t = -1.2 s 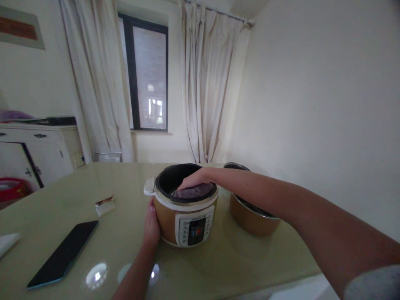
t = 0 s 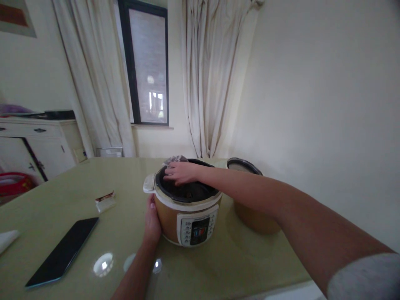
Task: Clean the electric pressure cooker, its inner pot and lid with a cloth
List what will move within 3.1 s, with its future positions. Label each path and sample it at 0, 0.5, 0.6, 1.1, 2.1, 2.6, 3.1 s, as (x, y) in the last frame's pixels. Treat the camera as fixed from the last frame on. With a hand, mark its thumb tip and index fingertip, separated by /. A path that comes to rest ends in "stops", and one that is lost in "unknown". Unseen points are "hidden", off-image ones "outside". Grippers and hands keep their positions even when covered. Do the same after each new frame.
gray-purple patterned cloth: (175, 163) (205, 187) (206, 188) (192, 190) (190, 176) (189, 172) (198, 190)
right hand: (175, 181)/(172, 180) (198, 192)/(198, 186) (196, 195)/(199, 191) (173, 190)/(180, 196) unknown

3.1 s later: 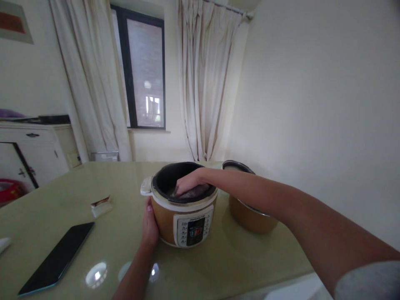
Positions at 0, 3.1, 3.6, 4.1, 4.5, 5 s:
gray-purple patterned cloth: (194, 192) (178, 179) (184, 177) (189, 188) (187, 183) (174, 188)
left hand: (149, 205)/(154, 194) (148, 205)/(153, 194) (177, 185)/(178, 177) (202, 178)/(197, 174) (187, 183)/(186, 182) (167, 198)/(172, 194)
right hand: (176, 198)/(177, 202) (173, 187)/(168, 186) (199, 168)/(200, 163) (203, 165)/(202, 168) stops

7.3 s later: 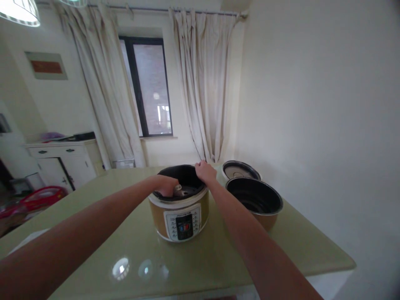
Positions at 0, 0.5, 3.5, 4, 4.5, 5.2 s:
gray-purple patterned cloth: (173, 193) (185, 183) (186, 189) (180, 175) (175, 188) (183, 171)
left hand: (169, 199)/(173, 198) (193, 182)/(192, 178) (192, 192)/(193, 188) (178, 176)/(177, 172) (172, 201)/(179, 198) (180, 175)/(183, 166)

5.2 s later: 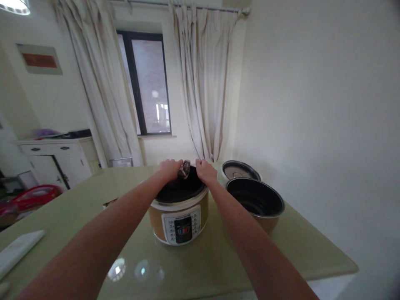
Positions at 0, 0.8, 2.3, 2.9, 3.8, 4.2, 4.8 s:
gray-purple patterned cloth: (182, 170) (183, 185) hidden (192, 181) (185, 188) (179, 173) (184, 187)
left hand: (178, 175)/(181, 165) (192, 182)/(194, 177) unknown

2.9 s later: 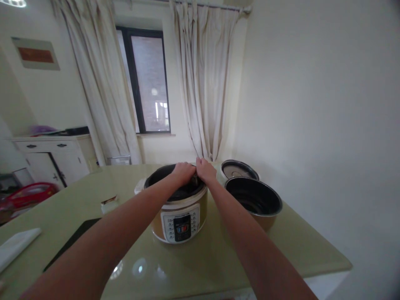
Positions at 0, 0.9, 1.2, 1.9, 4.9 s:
gray-purple patterned cloth: (191, 181) (184, 187) (178, 172) (183, 187) hidden
left hand: (192, 178)/(193, 175) (191, 185)/(193, 180) (177, 175)/(179, 171) (191, 189)/(193, 185) unknown

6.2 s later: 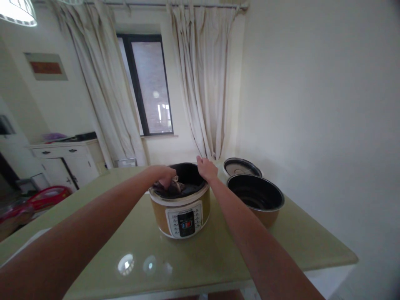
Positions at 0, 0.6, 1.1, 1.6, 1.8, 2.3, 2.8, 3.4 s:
gray-purple patterned cloth: (169, 186) (190, 170) (170, 187) (187, 180) (189, 164) (161, 173) (177, 169) (233, 184)
copper-colored inner pot with black lining: (255, 202) (255, 202) (255, 202) (255, 202) (255, 202) (255, 202) (255, 202) (268, 213)
left hand: (164, 191)/(171, 187) (189, 169)/(190, 168) (165, 192)/(171, 190) (195, 179)/(195, 177) (185, 162)/(187, 162) (161, 174)/(164, 169) (182, 165)/(181, 162) (229, 191)/(235, 179)
right hand: (198, 156)/(198, 164) (198, 155)/(199, 163) (198, 156)/(199, 164) (198, 154)/(198, 163) (199, 155)/(199, 163) (199, 155)/(198, 165) (223, 189)/(225, 181) (267, 226)/(268, 225)

